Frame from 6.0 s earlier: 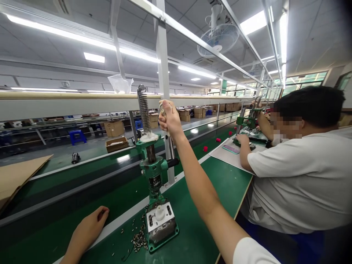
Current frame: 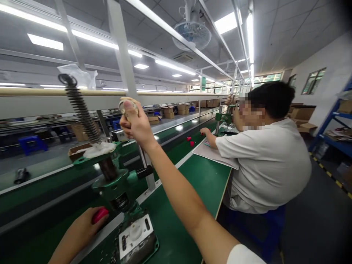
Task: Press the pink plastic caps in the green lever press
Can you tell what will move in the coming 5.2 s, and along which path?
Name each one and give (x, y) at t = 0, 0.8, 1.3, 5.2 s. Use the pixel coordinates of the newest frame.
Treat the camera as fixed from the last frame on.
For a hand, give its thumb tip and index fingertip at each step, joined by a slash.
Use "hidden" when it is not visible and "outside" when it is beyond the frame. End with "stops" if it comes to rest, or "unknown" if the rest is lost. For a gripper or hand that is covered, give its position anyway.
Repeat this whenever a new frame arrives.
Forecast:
press lever with taped handle: (129, 114) (128, 117) (151, 172) (126, 113)
right hand: (123, 100)/(120, 100) (127, 101)/(125, 104) (168, 186)/(160, 166) (124, 93)/(117, 108)

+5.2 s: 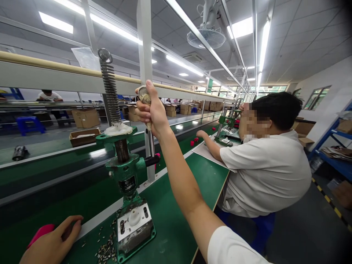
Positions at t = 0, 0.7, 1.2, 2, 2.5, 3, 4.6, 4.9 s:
press lever with taped handle: (145, 100) (145, 104) (145, 105) (147, 104) (146, 104) hidden (160, 127) (148, 103)
pink plastic cap: (157, 156) (157, 156) (149, 173) (131, 208) (128, 209) (127, 213) (126, 214) (100, 203)
left hand: (78, 223)/(82, 221) (85, 222)/(86, 222) (119, 181)/(121, 178) (136, 213)/(137, 204) (140, 210)/(138, 202) (140, 215)/(138, 205) (141, 213)/(139, 207) (105, 208)/(105, 200)

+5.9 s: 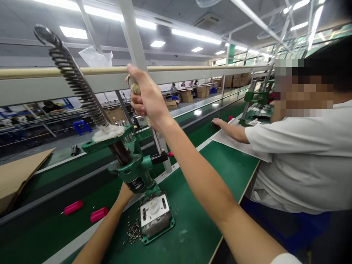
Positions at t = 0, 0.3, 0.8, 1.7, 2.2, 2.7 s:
press lever with taped handle: (137, 94) (139, 90) (141, 91) (187, 222) (167, 160) (146, 95)
pink plastic cap: hidden (138, 194) (149, 200) (153, 201) (149, 199) (140, 201)
right hand: (122, 59)/(127, 81) (129, 63)/(132, 87) (129, 63)/(132, 84) (194, 237)/(184, 205) unknown

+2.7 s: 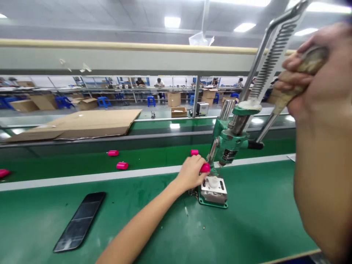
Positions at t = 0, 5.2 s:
press lever with taped handle: (300, 73) (278, 80)
pink plastic cap: (205, 168) (89, 167)
left hand: (208, 171)/(205, 165) (153, 166)/(154, 168)
right hand: (310, 38)/(304, 47) (302, 44)/(282, 57)

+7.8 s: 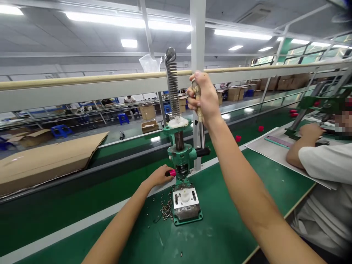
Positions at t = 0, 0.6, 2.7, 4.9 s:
press lever with taped handle: (197, 94) (196, 93) (204, 95) (195, 92)
pink plastic cap: (172, 173) (174, 189) (152, 199) (127, 185)
left hand: (172, 177)/(172, 171) (182, 190)/(182, 179) (184, 194)/(182, 183) unknown
right hand: (200, 63)/(191, 80) (197, 68)/(193, 80) (207, 67)/(199, 81) (198, 65)/(189, 81)

